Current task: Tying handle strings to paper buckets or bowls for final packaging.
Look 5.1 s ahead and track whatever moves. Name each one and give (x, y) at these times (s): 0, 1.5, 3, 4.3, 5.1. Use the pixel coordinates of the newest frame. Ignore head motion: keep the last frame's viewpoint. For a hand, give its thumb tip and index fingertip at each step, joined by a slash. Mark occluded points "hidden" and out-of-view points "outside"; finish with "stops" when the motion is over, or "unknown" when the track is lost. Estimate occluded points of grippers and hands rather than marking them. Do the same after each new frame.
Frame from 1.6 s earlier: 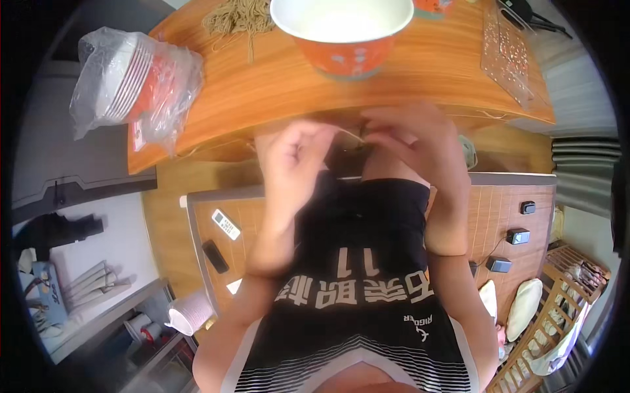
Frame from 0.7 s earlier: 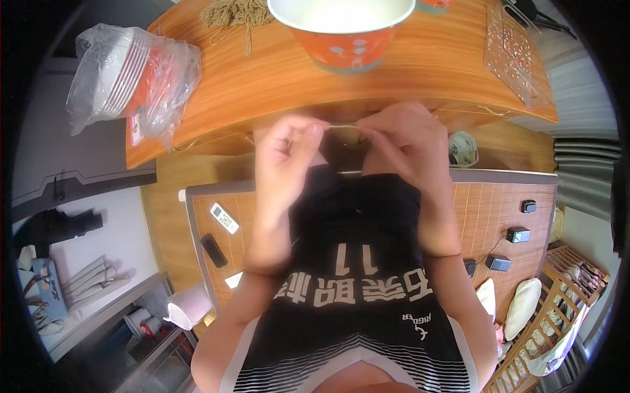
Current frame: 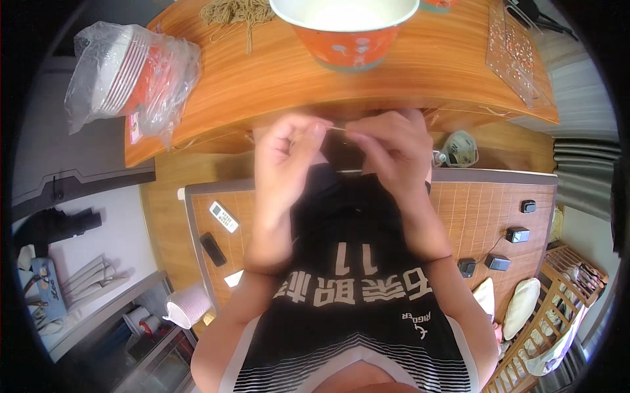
orange paper bucket with white inside: (345, 23) (345, 23) (351, 10) (337, 4) (321, 29)
tan twine handle string: (337, 129) (351, 133) (320, 55) hidden (307, 62)
left hand: (317, 128)/(322, 125) (339, 134)/(338, 131) (320, 56)/(312, 52) (325, 59)/(324, 53) (303, 60)/(291, 61)
right hand: (348, 137)/(350, 127) (349, 111)/(364, 152) (345, 51)/(331, 27) (342, 60)/(334, 47) (324, 87)/(311, 70)

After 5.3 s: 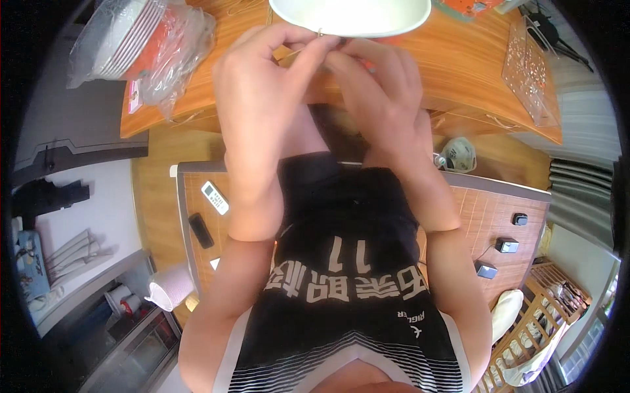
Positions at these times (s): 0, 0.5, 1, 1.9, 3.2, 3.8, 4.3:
orange paper bucket with white inside: (350, 20) (339, 19) (333, 13) (336, 8) outside outside (323, 1)
tan twine handle string: (307, 47) (305, 46) (309, 44) (311, 34) hidden hidden hidden
left hand: (320, 42)/(305, 40) (300, 37)/(300, 36) (296, 39)/(291, 42) (314, 42)/(306, 44) (310, 45)/(308, 31) (305, 48)/(305, 35) (297, 37)/(295, 30)
right hand: (340, 73)/(332, 53) (331, 61)/(307, 51) (345, 47)/(312, 35) (326, 59)/(329, 47) (335, 33)/(329, 26) (336, 41)/(324, 30) (331, 31)/(323, 21)

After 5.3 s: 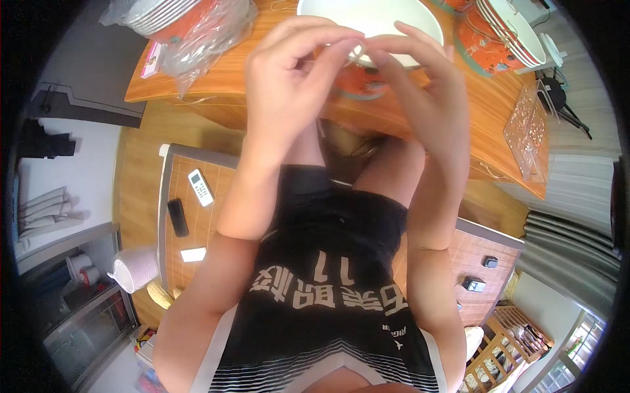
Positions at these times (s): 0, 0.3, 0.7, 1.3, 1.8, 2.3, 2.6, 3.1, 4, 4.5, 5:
orange paper bucket with white inside: (370, 37) (372, 39) (370, 35) (317, 28) (315, 33) (413, 49) (423, 64) (424, 57) (424, 52) (442, 57) (435, 50)
tan twine handle string: (354, 55) (354, 47) (349, 52) (331, 19) outside (332, 53) (339, 66) (353, 73) (376, 86) (488, 37) (394, 5)
left hand: (348, 47)/(353, 38) (340, 33)/(342, 27) (347, 33)/(344, 24) (312, 5)/(311, 8) outside (305, 49)/(306, 43) (327, 68)/(321, 55) (354, 63)/(358, 52) (312, 62)/(325, 37) unknown
right hand: (375, 58)/(370, 51) (371, 63)/(368, 53) (360, 52)/(362, 43) (362, 51)/(361, 44) (290, 71)/(316, 29) (430, 104)/(412, 81) (436, 109)/(430, 83) (386, 73)/(385, 59) (460, 98)/(450, 87) (386, 109)/(384, 74) (469, 100)/(470, 87)

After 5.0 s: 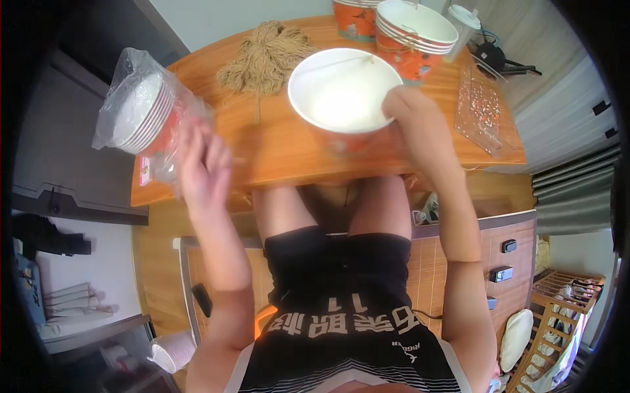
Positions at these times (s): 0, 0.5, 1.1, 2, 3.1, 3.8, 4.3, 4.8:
tan twine handle string: (300, 75) (293, 108) (299, 103) (293, 102) (292, 102) (293, 102) (291, 104) (289, 107)
left hand: (194, 133)/(196, 116) (270, 204)/(267, 165) (279, 198)/(298, 185) (267, 151)/(270, 143) (323, 155)/(317, 161) (329, 151)/(323, 158) (328, 148)/(326, 145) (315, 144)/(316, 141)
right hand: (397, 120)/(391, 109) (477, 365)/(487, 368) (440, 372)/(447, 365) (335, 260)/(346, 254) (379, 137)/(370, 129) (348, 120)/(338, 115) (346, 119)/(344, 114) (325, 165)/(329, 163)

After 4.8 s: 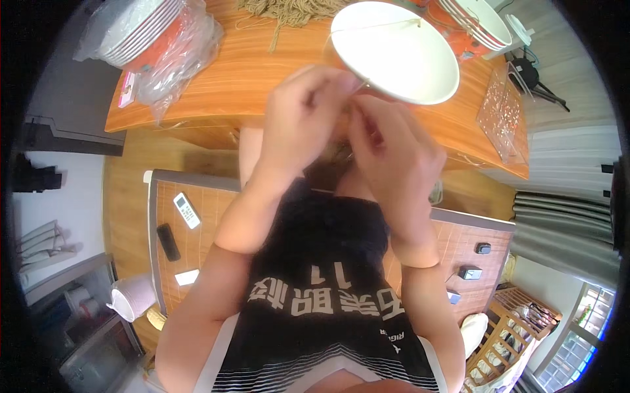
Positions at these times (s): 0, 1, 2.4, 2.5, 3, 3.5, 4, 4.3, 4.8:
orange paper bucket with white inside: (393, 57) (383, 69) (395, 74) (396, 74) (392, 66) (392, 69) (393, 68) (391, 65) (392, 62)
tan twine handle string: (335, 33) (335, 33) (345, 52) (344, 53) (338, 49) (337, 49) (341, 52) (337, 46) (336, 43)
left hand: (351, 84)/(350, 82) (337, 88)/(335, 86) (366, 107)/(362, 97) (363, 112)/(361, 102) (362, 114)/(363, 102) (358, 112)/(364, 99) (359, 93)/(364, 85) (361, 81)/(366, 74) (370, 93)/(369, 82)
right hand: (358, 110)/(365, 109) (374, 114)/(357, 98) (370, 122)/(385, 114) (376, 120)/(389, 114) (384, 109)/(389, 99) (388, 105)/(384, 97) (394, 95)/(391, 84) (392, 92)/(391, 71) (391, 88)/(387, 78)

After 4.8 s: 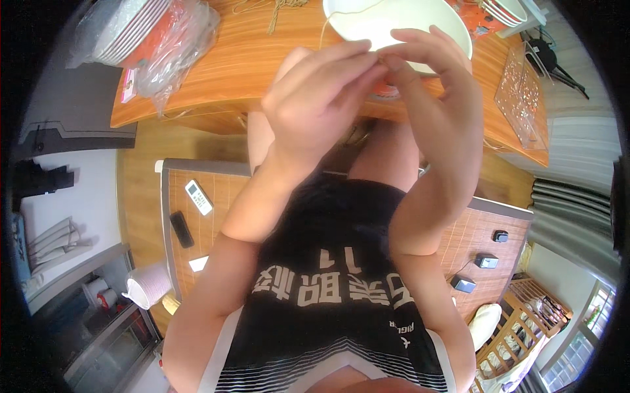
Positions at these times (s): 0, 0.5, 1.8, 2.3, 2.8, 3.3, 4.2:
tan twine handle string: (329, 18) (333, 13) (333, 3) (319, 37) (324, 46) (345, 46) hidden
left hand: (372, 69)/(368, 56) (351, 51)/(351, 41) (321, 24)/(312, 20) (322, 38)/(318, 23) (356, 49)/(357, 40) (330, 32)/(321, 26) (326, 57)/(326, 43)
right hand: (395, 63)/(390, 52) (390, 61)/(386, 50) (380, 55)/(381, 44) (391, 58)/(390, 43) (385, 65)/(385, 50) (402, 76)/(408, 63) unknown

